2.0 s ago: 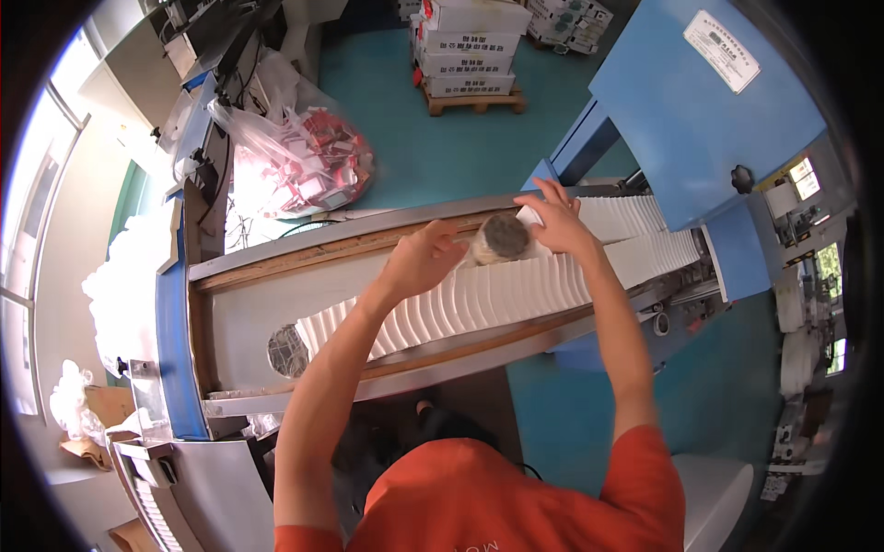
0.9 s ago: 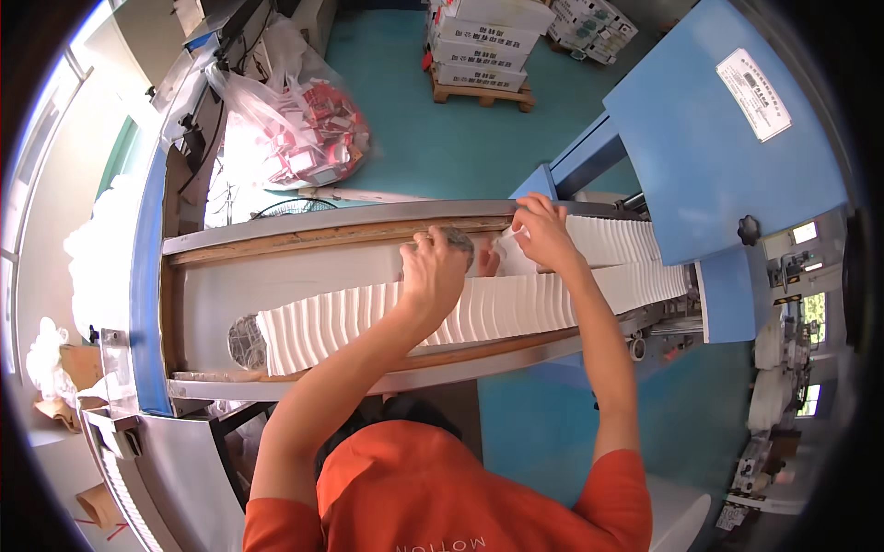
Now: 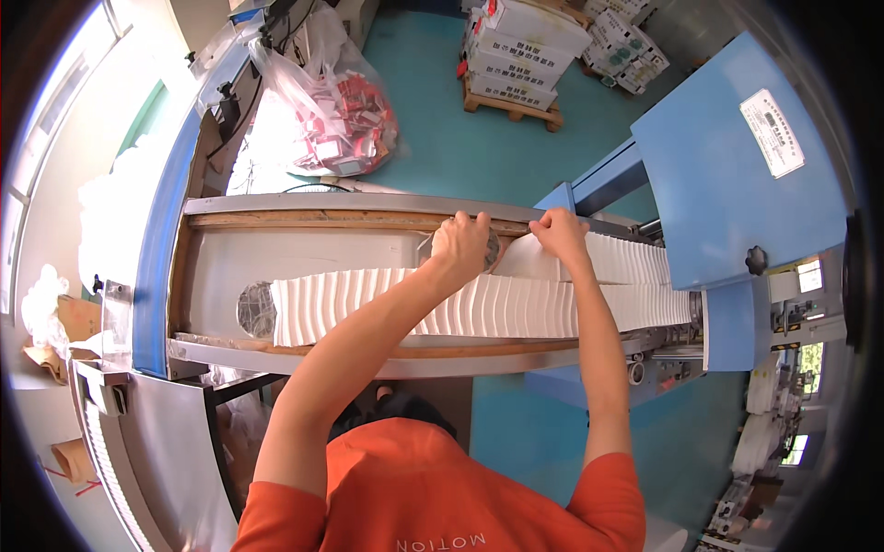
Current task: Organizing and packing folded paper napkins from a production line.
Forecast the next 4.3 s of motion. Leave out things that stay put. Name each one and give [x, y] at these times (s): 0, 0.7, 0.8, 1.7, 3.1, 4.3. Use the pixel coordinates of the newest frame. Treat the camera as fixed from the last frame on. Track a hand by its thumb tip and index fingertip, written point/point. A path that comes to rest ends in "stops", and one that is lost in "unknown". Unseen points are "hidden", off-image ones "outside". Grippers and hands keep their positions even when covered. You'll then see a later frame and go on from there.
tape-wrapped cylindrical weight: [479, 248] [523, 254] stops
long row of folded white napkins: [435, 306] [435, 306] [435, 306] [422, 296] [331, 283] [224, 491]
left hand: [484, 252]/[475, 226] [261, 336]/[241, 321] [240, 341]/[234, 328] [239, 299]/[243, 283] [187, 340]/[178, 306] [262, 524]/[269, 510]
right hand: [531, 224]/[541, 229] [585, 328]/[593, 324] [592, 333]/[607, 330] [585, 314]/[598, 311] [432, 299]/[466, 252] [166, 407]/[151, 385]

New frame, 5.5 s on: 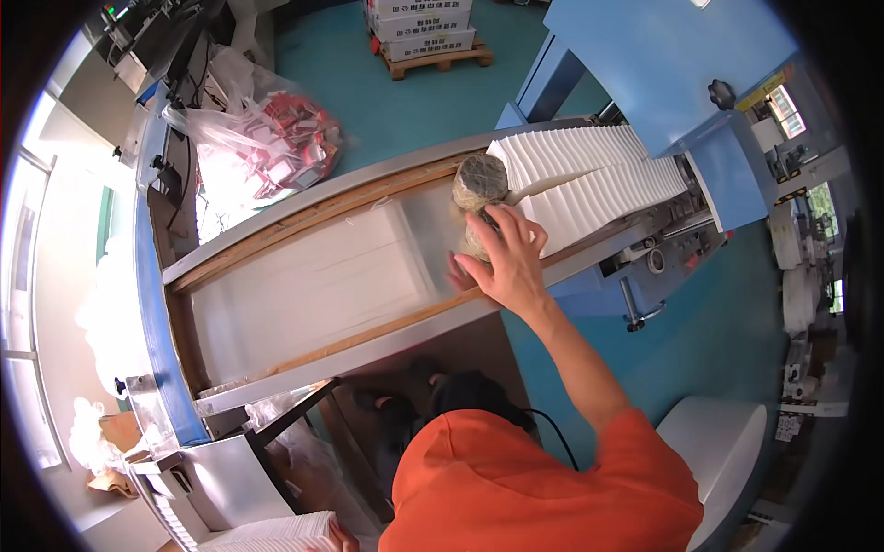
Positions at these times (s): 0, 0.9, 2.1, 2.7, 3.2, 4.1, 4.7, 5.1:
tape-wrapped cylindrical weight: [482, 235] [456, 326] hidden hidden hidden hidden hidden hidden
long row of folded white napkins: [269, 535] [273, 539] [276, 539] [271, 527] [275, 528] [271, 523] [273, 531] [301, 515]
small stack of white napkins: hidden hidden hidden hidden hidden [135, 485] [107, 500] [107, 500]
small stack of white napkins: hidden hidden hidden hidden hidden hidden [175, 424] [152, 387]
left hand: [332, 546]/[312, 539] [348, 540]/[352, 524] outside outside outside outside outside outside
right hand: [477, 249]/[488, 226] [316, 531]/[332, 496] [209, 468]/[209, 446] [202, 453]/[190, 437] [207, 468]/[212, 455] [187, 426]/[207, 426] [193, 447]/[207, 438] [200, 434]/[209, 432]

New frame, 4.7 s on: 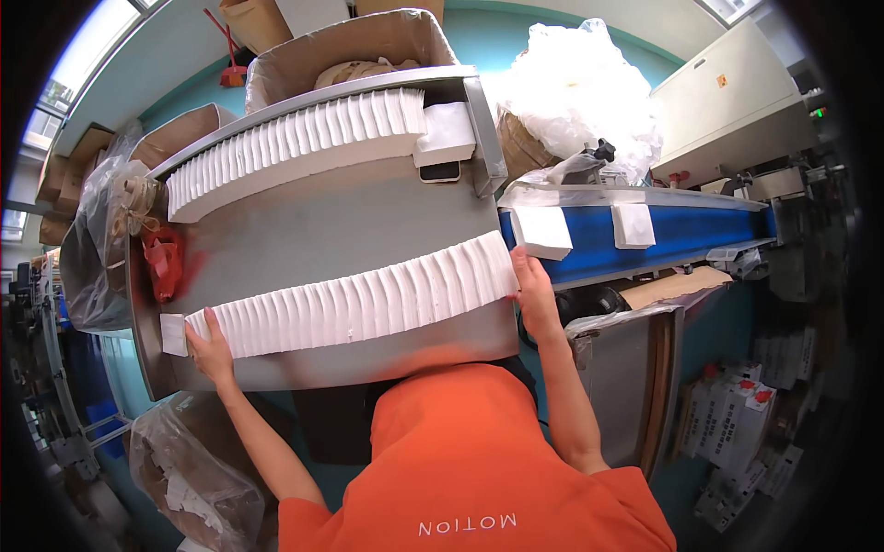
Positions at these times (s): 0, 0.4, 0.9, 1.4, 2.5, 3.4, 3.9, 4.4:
long row of folded white napkins: [352, 306] [348, 307] [351, 304] [348, 300] [347, 294] [347, 299] [324, 298] [319, 308]
small stack of white napkins: [541, 232] [597, 228] [597, 228] [597, 228] [597, 228] hidden hidden hidden
small stack of white napkins: hidden [498, 260] [726, 223] [726, 223] [726, 223] [726, 223] hidden hidden
small stack of white napkins: hidden hidden [509, 257] [737, 234] stops
small stack of white napkins: hidden hidden hidden [491, 279] [712, 243] stops
small stack of white napkins: hidden hidden hidden hidden [476, 273] [429, 190] stops
small stack of white napkins: hidden hidden hidden hidden hidden hidden [455, 282] [582, 120]
left hand: [205, 312]/[183, 321] [209, 309]/[186, 320] [215, 305]/[191, 316] [223, 300]/[198, 313] [230, 297]/[203, 309] [236, 295]/[207, 307] [400, 252]/[379, 214] [446, 258]/[439, 255]
right hand: [510, 253]/[502, 257] [519, 266]/[509, 264] [513, 267]/[504, 266] [501, 280]/[495, 274] [475, 260]/[464, 262] [464, 263]/[456, 272] [459, 268]/[461, 255] [605, 135]/[596, 126]

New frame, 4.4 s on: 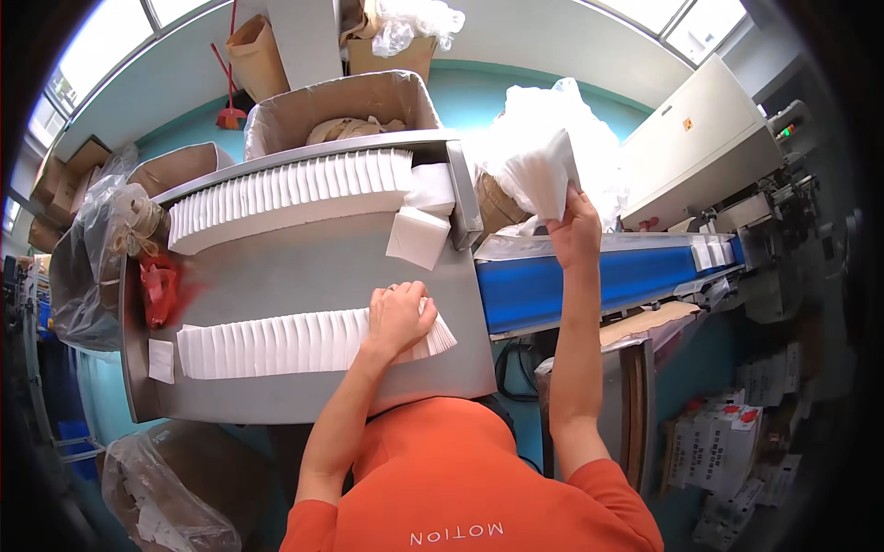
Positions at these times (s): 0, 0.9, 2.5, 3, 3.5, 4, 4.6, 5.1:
long row of folded white napkins: [311, 342] [326, 335] [345, 321] [351, 339] [352, 338] [345, 335] [315, 336] [310, 340]
small stack of white napkins: [541, 172] [665, 235] [665, 235] [665, 235] [665, 235] hidden hidden hidden
small stack of white napkins: hidden [438, 312] [655, 241] [655, 241] [655, 241] [655, 241] [655, 241] hidden
small stack of white napkins: hidden hidden [470, 308] [675, 247] stops
small stack of white napkins: hidden hidden hidden [465, 306] [631, 253] stops
small stack of white napkins: hidden hidden hidden hidden hidden [456, 323] [369, 164] [433, 239]
left hand: [429, 302]/[423, 299] [208, 302]/[202, 300] [255, 319]/[222, 318] [227, 329]/[232, 324] [238, 329]/[235, 325] [302, 319]/[269, 298] [421, 305]/[431, 290] [420, 285]/[415, 286]
right hand: [572, 187]/[564, 180] [442, 306]/[436, 310] [474, 317]/[471, 311] [458, 316]/[444, 316] [455, 313]/[450, 316] [447, 322]/[448, 311] [393, 166]/[401, 164] [468, 246]/[451, 239]

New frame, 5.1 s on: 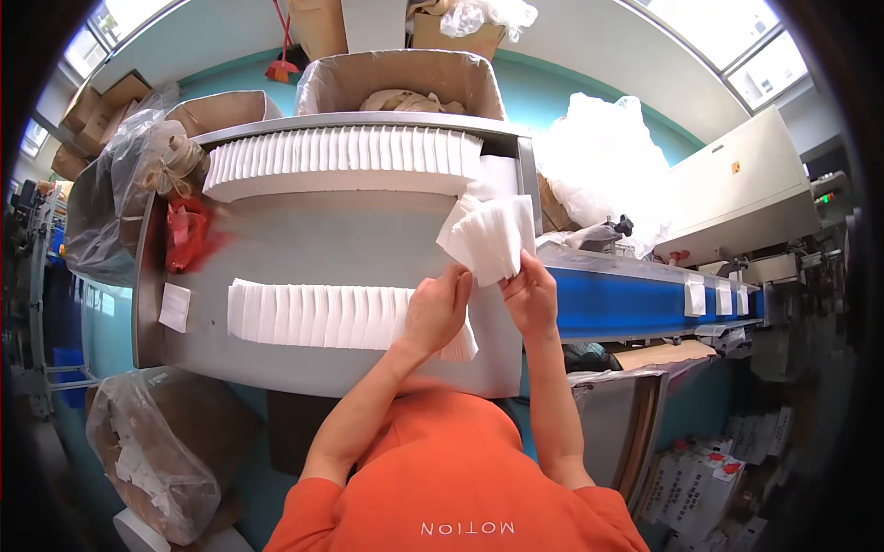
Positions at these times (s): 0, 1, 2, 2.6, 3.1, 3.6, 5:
long row of folded white napkins: [345, 316] [356, 317] [341, 317] [349, 318] [346, 318] [340, 320] [408, 308]
small stack of white napkins: [493, 237] [495, 297] [495, 297] [499, 296] [547, 291] [747, 294] [747, 294]
single white napkin: hidden [453, 257] [377, 223] stops
left hand: [470, 280]/[464, 279] [453, 270]/[445, 270] [452, 284]/[446, 270] [453, 286]/[449, 273] [453, 288]/[449, 274] [193, 288]/[198, 295] [334, 292]/[286, 272]
right hand: [525, 250]/[509, 240] [503, 313]/[523, 299] [507, 231]/[509, 227] [514, 305]/[527, 296] [504, 310]/[528, 283] [426, 328]/[453, 302] [535, 317]/[523, 313]

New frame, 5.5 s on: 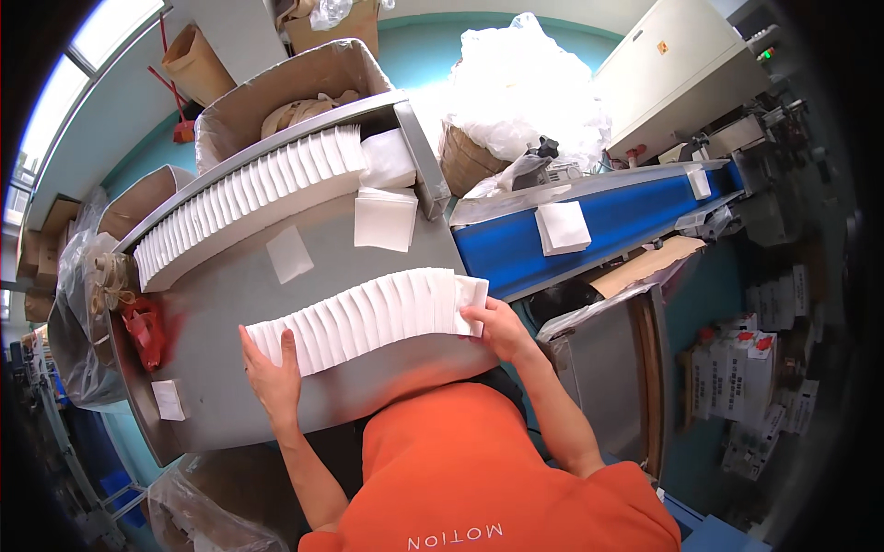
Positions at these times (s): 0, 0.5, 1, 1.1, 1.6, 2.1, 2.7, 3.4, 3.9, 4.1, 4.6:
long row of folded white napkins: [359, 319] [364, 316] [361, 321] [363, 322] [369, 321] [382, 313] [383, 311] [377, 315] [386, 315] stops
small stack of white napkins: [470, 304] [619, 205] [619, 205] [619, 205] [619, 205] [619, 205] [619, 205] [619, 205] hidden hidden hidden
small stack of white napkins: hidden [472, 302] [567, 223] [567, 223] [567, 223] [567, 223] [567, 223] [567, 223] hidden hidden hidden
small stack of white napkins: hidden hidden [487, 290] [477, 302] [690, 173] stops
small stack of white napkins: hidden hidden hidden hidden [458, 299] [486, 252] [649, 185] stops
small stack of white napkins: hidden hidden hidden hidden hidden hidden [487, 241] [640, 194] stops
small stack of white napkins: hidden hidden hidden hidden hidden hidden hidden [433, 292] [511, 231] stops
left hand: [286, 332]/[239, 326] [302, 330]/[243, 319] [311, 330]/[249, 317] [314, 329]/[252, 315] [334, 329]/[259, 315] [354, 336]/[271, 312] [367, 334]/[283, 303] [386, 334]/[306, 299] [402, 339]/[327, 295] [398, 336]/[324, 294] [402, 336]/[331, 293]
right hand: [468, 294]/[459, 289] [453, 297]/[446, 298] [450, 300]/[439, 299] [458, 307]/[451, 300] [454, 297]/[443, 303] [484, 275]/[473, 279] [468, 270]/[461, 275] [437, 290]/[430, 289] [432, 291]/[430, 290] [451, 308]/[441, 306] [446, 289]/[440, 290]

